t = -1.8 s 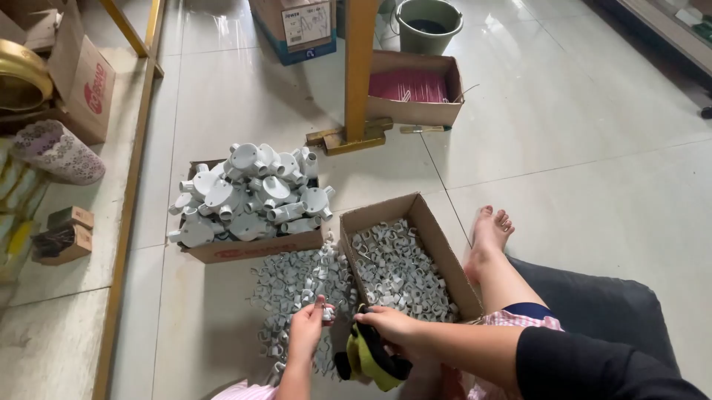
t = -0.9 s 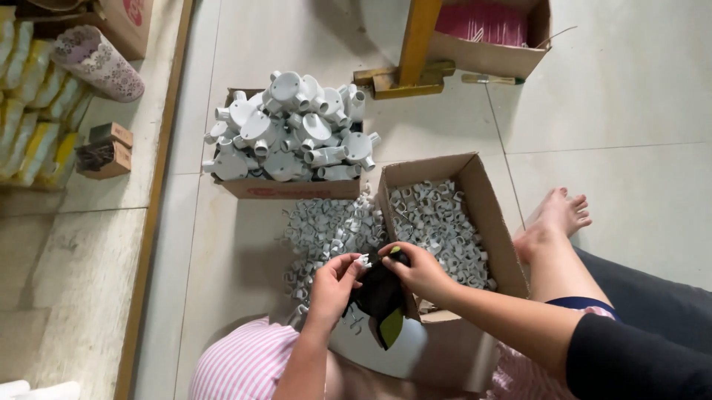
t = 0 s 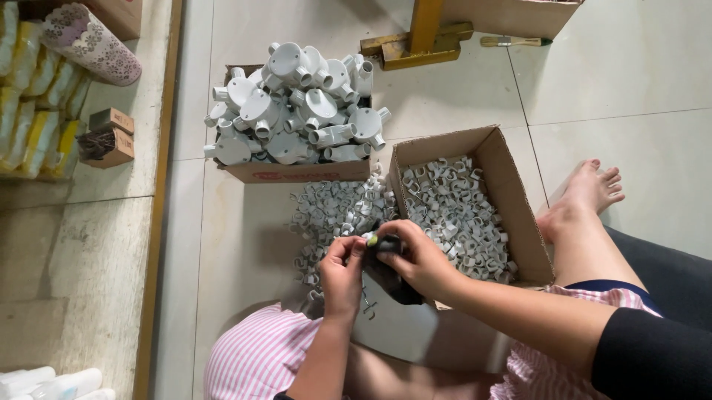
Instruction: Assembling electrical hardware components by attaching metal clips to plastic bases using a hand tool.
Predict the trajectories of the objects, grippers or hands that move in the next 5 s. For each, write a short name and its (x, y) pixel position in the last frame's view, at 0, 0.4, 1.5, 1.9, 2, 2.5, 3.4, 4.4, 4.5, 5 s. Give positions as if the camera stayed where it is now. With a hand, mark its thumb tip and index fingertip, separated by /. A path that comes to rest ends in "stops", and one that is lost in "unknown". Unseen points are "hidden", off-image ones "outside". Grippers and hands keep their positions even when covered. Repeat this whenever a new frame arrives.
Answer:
black and green cloth: (390, 270) (390, 272) (433, 251) (433, 251) (436, 254) (376, 257) (426, 277) (485, 208) (488, 203) (562, 168)
left hand: (362, 240)/(367, 243) (366, 249)/(372, 261) (364, 267)/(366, 260) (362, 269)/(364, 270) (369, 247)/(370, 243) (401, 263)/(410, 252) (416, 274)/(408, 278) (378, 262)/(376, 253) (379, 262)/(379, 253) (369, 248)/(370, 234)
right hand: (381, 254)/(377, 232) (387, 246)/(383, 237) (470, 202)/(475, 204) (449, 213)/(445, 211) (447, 210)/(436, 208) (378, 287)/(381, 218) (389, 257)/(420, 258) (501, 189)/(492, 170) (506, 187)/(494, 173) (604, 130)/(559, 149)

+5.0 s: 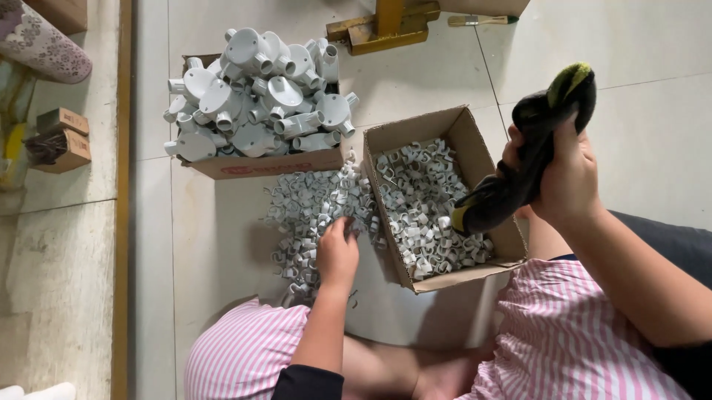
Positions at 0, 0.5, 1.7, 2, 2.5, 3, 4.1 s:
black and green cloth: (530, 144) (389, 237) (422, 226) (445, 226) (460, 212) (411, 226) (417, 228)
left hand: (349, 235)/(348, 221) (403, 245)/(401, 243) (375, 229)/(381, 235) (362, 244)/(363, 234) (376, 241)/(365, 240) (386, 232)/(376, 222) (391, 239)/(379, 240)
right hand: (568, 103)/(527, 125) (395, 243)/(396, 228) (400, 210)/(429, 227) (428, 193)/(444, 216) (449, 173)/(447, 158) (403, 210)/(389, 184) (407, 217)/(408, 213)

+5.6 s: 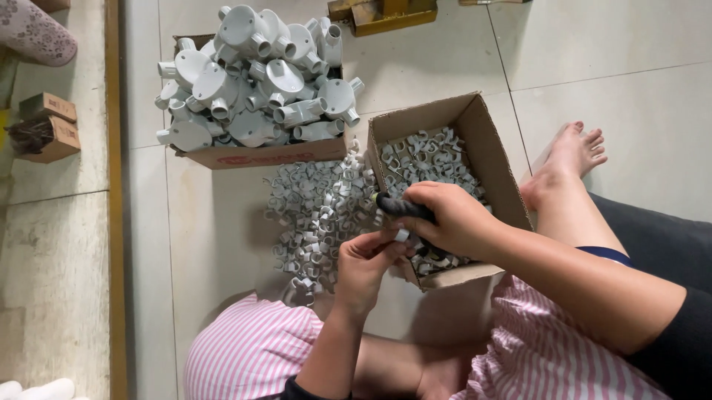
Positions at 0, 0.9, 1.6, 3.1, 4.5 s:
black and green cloth: (409, 213) (443, 206) (461, 209) (404, 231) (401, 240)
left hand: (406, 246)/(400, 236) (354, 212)/(363, 205) (361, 223)/(356, 200) (406, 231)/(389, 215) (393, 246)/(395, 206)
right hand: (398, 222)/(411, 216) (429, 184)/(443, 180) (448, 172)/(441, 153) (401, 220)/(407, 213) (401, 252)/(387, 229)

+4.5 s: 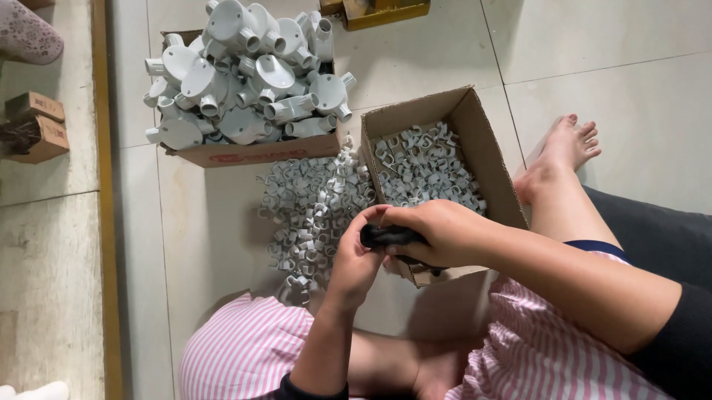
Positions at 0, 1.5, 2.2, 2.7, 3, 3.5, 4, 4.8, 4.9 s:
black and green cloth: (395, 238) (385, 230) (448, 188) (491, 185) (423, 226) (414, 243) (405, 234) (464, 171) (488, 159)
left hand: (387, 244)/(389, 203) (387, 235)/(388, 252) (352, 215)/(351, 215) (339, 218)/(336, 214) (371, 214)/(373, 211) (379, 220)/(383, 223) (361, 215)/(368, 220) (414, 234)/(398, 248) (366, 215)/(358, 224)
right hand: (395, 250)/(381, 227) (387, 236)/(378, 211) (448, 174)/(439, 154) (499, 171)/(474, 154) (418, 238)/(401, 194) (405, 237)/(416, 254) (395, 231)/(382, 213) (464, 163)/(471, 152) (488, 158)/(478, 147)

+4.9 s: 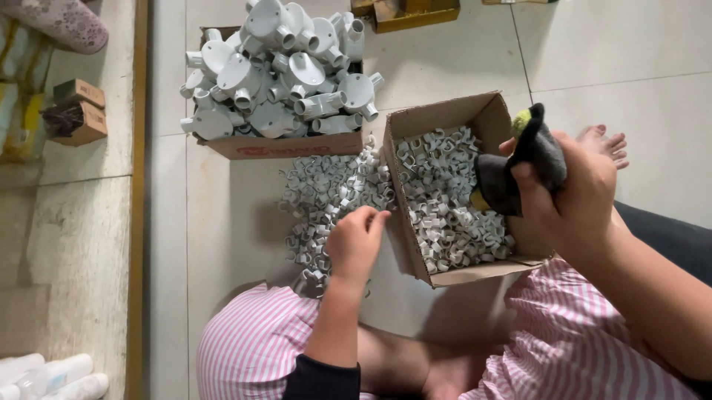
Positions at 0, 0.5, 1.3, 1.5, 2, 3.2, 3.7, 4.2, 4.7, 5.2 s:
black and green cloth: (521, 164) (608, 232) (446, 259) (448, 258) (458, 253) (457, 245) (434, 240) (439, 251) (447, 251) (467, 243)
left hand: (389, 214)/(379, 223) (355, 232)/(355, 230) (420, 227)/(429, 224) (428, 231)/(431, 217) (446, 238)/(437, 217) (343, 227)/(343, 224) (440, 222)/(429, 232) (420, 236)/(422, 241) (390, 220)/(399, 215) (347, 222)/(341, 209)
right hand: (522, 163)/(511, 152) (678, 251)/(542, 204) (433, 225)/(429, 221) (436, 213)/(439, 225) (438, 203)/(448, 214) (451, 213)/(439, 199) (418, 229)/(431, 174) (419, 221)/(415, 192) (457, 229)/(446, 175) (450, 200)/(472, 213)

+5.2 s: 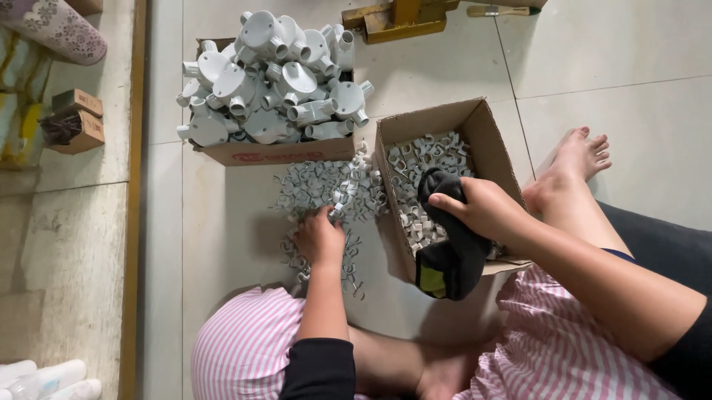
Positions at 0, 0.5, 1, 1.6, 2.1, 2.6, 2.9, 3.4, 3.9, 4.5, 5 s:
black and green cloth: (452, 238) (455, 232) (428, 240) (428, 248) (442, 245) (456, 243) (456, 240) (434, 251) (449, 236) (452, 245) (453, 232)
left hand: (337, 224)/(331, 211) (341, 208)/(335, 203) (401, 220)/(401, 226) (406, 222)/(405, 234) (388, 214)/(403, 209) (366, 227)/(366, 214) (360, 226)/(353, 227) (406, 226)/(416, 223) (321, 202)/(323, 196) (348, 231)/(342, 222) (363, 206)/(359, 202)
right hand: (434, 196)/(456, 208) (452, 209)/(475, 173) (410, 225)/(403, 177) (404, 237)/(396, 202) (421, 202)/(450, 215) (443, 191)/(458, 208) (438, 193)/(452, 209) (404, 229)/(408, 218) (420, 181)/(434, 205) (461, 201)/(447, 189) (459, 179)/(447, 140)

